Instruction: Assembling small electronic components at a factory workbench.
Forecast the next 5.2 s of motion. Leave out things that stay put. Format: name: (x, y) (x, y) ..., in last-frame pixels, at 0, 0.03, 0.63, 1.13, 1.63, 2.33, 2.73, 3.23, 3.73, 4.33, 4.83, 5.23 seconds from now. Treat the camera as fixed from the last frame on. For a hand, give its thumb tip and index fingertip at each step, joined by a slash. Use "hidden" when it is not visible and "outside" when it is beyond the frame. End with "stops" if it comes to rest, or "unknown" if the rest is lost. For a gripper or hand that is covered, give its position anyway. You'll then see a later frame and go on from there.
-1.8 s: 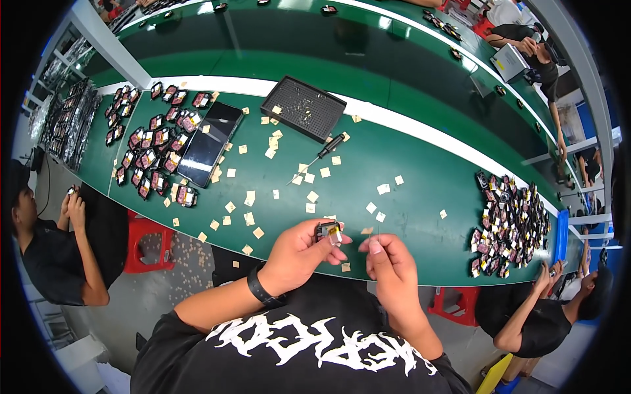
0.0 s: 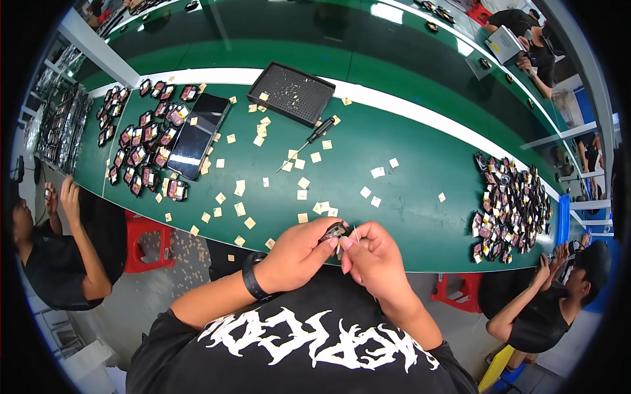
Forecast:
small black electronic module: (335, 234) (335, 234) (332, 235) (332, 234) (334, 234) (334, 233) (332, 238) (328, 233) (322, 233) (339, 269) (341, 270) (343, 281)
metal tweezers: (356, 237) (356, 237) hidden hidden hidden hidden hidden (400, 279) hidden hidden (366, 297) (362, 300)
small beige backing paper square: hidden hidden (361, 234) (365, 239) (362, 235) (351, 232) (348, 214) (421, 227) hidden hidden hidden hidden
left hand: (335, 241)/(345, 227) (334, 241)/(345, 227) (329, 240)/(342, 233) (328, 240)/(340, 234) (330, 243)/(342, 235) (328, 243)/(340, 240) (330, 248)/(343, 240) (330, 242)/(341, 232) (322, 240)/(334, 224) (320, 282)/(354, 245) (315, 285)/(351, 247) (328, 288)/(353, 264)
right hand: (346, 238)/(349, 243) (345, 239)/(348, 243) (343, 251)/(348, 240) (343, 245)/(348, 238) (341, 239)/(344, 242) (339, 241)/(345, 240) (334, 240)/(345, 235) (413, 232)/(400, 248) (409, 256)/(392, 287) (368, 299)/(365, 291) (373, 297)/(376, 289) (382, 298)/(380, 291)

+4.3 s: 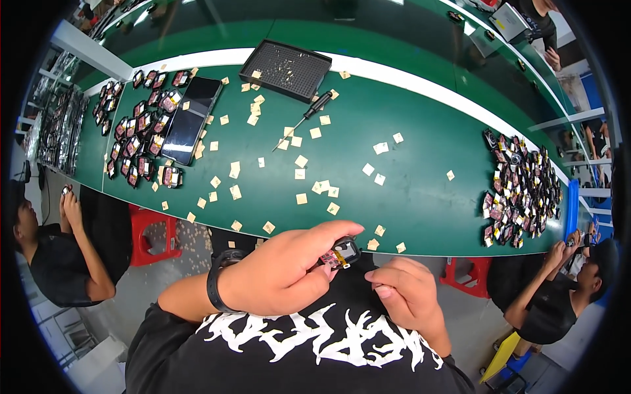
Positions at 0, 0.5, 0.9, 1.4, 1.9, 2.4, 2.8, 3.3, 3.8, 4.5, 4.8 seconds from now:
small black electronic module: (341, 254) (344, 255) (345, 268) (348, 272) (344, 275) (344, 272) (344, 273) (338, 264) (323, 254) (341, 271) (353, 277)
metal tweezers: hidden (371, 285) (366, 289) (353, 290) (346, 295) (346, 293) (342, 292) (354, 280) hidden hidden hidden
left hand: (320, 268)/(357, 228) (315, 272)/(354, 230) (328, 276)/(356, 249) (331, 270)/(363, 245) (330, 272)/(359, 249) (331, 271)/(358, 249) (330, 271)/(357, 250) (328, 273)/(354, 240) (308, 262)/(336, 232) (312, 280)/(359, 245) (325, 285)/(367, 254)
right hand: (373, 287)/(369, 278) (378, 285)/(381, 276) (388, 286)/(385, 279) (381, 302)/(372, 282) (372, 305)/(364, 285) (372, 302)/(363, 281) (369, 295)/(366, 287) (385, 290)/(380, 277) (484, 238)/(492, 232) (485, 245)/(491, 234) (457, 241)/(464, 228)

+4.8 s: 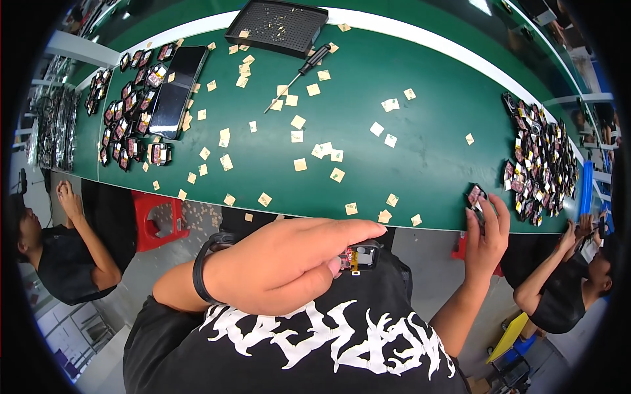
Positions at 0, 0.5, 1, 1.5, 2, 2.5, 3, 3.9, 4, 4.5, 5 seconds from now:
small black electronic module: (359, 257) (383, 286) (392, 285) (383, 284) (381, 285) (380, 281) (358, 262) (293, 191) (268, 172) (107, 116) hidden
small black electronic module: (476, 197) (474, 199) (474, 199) (474, 199) (474, 199) (474, 199) (474, 199) (479, 202) (482, 206) (478, 201) (461, 202)
metal tweezers: hidden (396, 303) (386, 302) (377, 301) (375, 300) (372, 295) (391, 282) hidden hidden hidden hidden
left hand: (326, 266)/(376, 228) (349, 295)/(392, 260) (356, 290)/(409, 256) (347, 289)/(392, 262) (344, 284)/(387, 263) (341, 279)/(392, 257) (346, 266)/(367, 241) (264, 212)/(294, 161) (250, 191)/(268, 143) (111, 117)/(109, 116) (146, 103)/(152, 91)
right hand: (476, 214)/(484, 200) (409, 299)/(426, 296) (406, 305)/(412, 295) (402, 303)/(404, 298) (400, 299)/(404, 299) (397, 296)/(399, 294) (412, 283)/(416, 275) (476, 214)/(486, 202) (477, 209)/(493, 195) (464, 195)/(483, 202) (434, 207)/(462, 186)

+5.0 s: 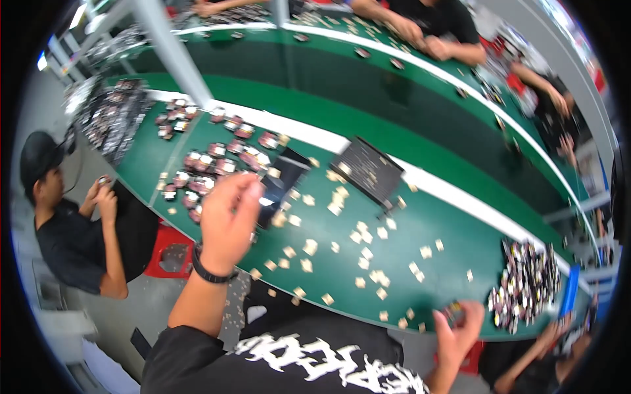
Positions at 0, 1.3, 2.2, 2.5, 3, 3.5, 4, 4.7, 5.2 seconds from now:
small black electronic module: (454, 314) (396, 293) (391, 298) (388, 294) (394, 299) (390, 300) (390, 299) (393, 304) (382, 301)
small beige backing paper square: hidden (395, 288) (392, 292) (380, 315) (410, 295) (409, 296) (409, 299) hidden hidden
left hand: (257, 197)/(260, 185) (381, 298)/(400, 276) (379, 298)/(397, 279) (378, 301)/(392, 280) (384, 304)/(396, 288) (384, 304)/(394, 299) (387, 303)/(396, 294) (383, 312)/(400, 301) (371, 314)/(395, 292)
right hand: (434, 317)/(457, 304) (391, 314)/(399, 306) (395, 309)/(399, 310) (393, 322)/(407, 306) (399, 310)/(402, 303) (393, 311)/(395, 306) (397, 307)/(401, 305) (394, 303)/(402, 297) (481, 305)/(490, 297)

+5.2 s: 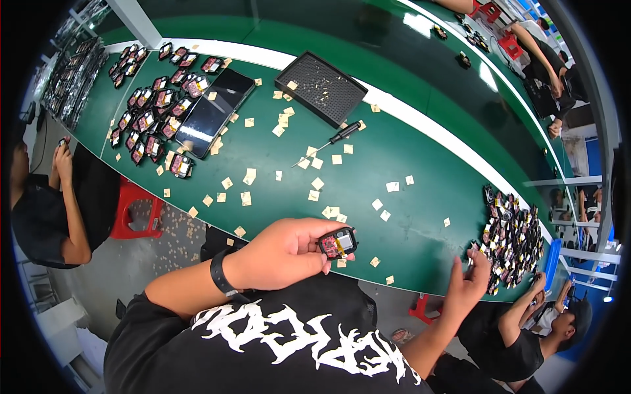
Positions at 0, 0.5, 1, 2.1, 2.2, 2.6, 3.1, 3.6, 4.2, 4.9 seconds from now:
small black electronic module: (337, 243) (294, 208) (143, 107) hidden hidden hidden hidden hidden hidden hidden
small black electronic module: hidden hidden (468, 252) (325, 226) (325, 226) (339, 228) (338, 227) (335, 226) (338, 230) (337, 235)
metal tweezers: hidden hidden hidden hidden hidden hidden (358, 270) (352, 246) hidden hidden
left hand: (324, 259)/(354, 233) (289, 216)/(303, 196) (147, 112)/(143, 103) (315, 226)/(326, 206) (311, 223)/(321, 204) (327, 229)/(339, 206) (327, 233)/(343, 217) (329, 229)/(340, 211) (333, 238)/(342, 221) (333, 238)/(342, 225)
right hand: (459, 263)/(471, 254) (474, 261)/(477, 244) (469, 264)/(474, 250) (358, 247)/(358, 270) (355, 244)/(356, 269) (366, 247)/(357, 273) (350, 250)/(353, 252) (342, 251)/(352, 249) (343, 248)/(355, 232) (347, 249)/(353, 245)

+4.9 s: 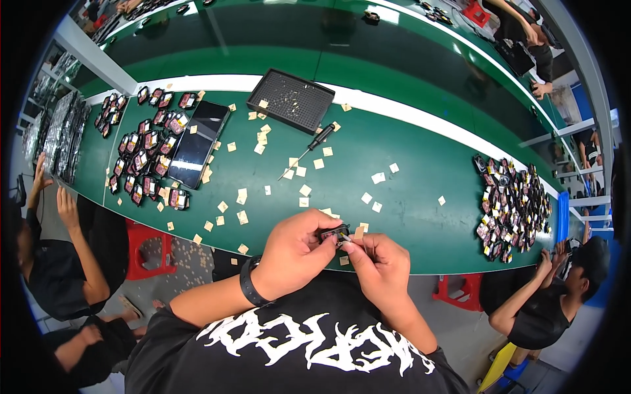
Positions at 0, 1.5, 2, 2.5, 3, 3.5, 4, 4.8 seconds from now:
small black electronic module: (334, 235) (330, 239) (331, 245) (307, 238) (136, 153) hidden hidden hidden
small black electronic module: hidden hidden hidden hidden hidden hidden (443, 238) (348, 235)
left hand: (332, 239)/(337, 225) (325, 246)/(339, 223) (314, 255)/(337, 224) (288, 246)/(310, 220) (144, 155)/(137, 144) (152, 138)/(146, 128) (323, 227)/(340, 224) (342, 245)/(352, 223)
right hand: (347, 247)/(352, 243) (459, 244)/(465, 243) (463, 229)/(472, 218) (455, 204)/(458, 195) (487, 251)/(491, 232) (485, 249)/(489, 237) (433, 253)/(437, 251) (369, 249)/(377, 270)

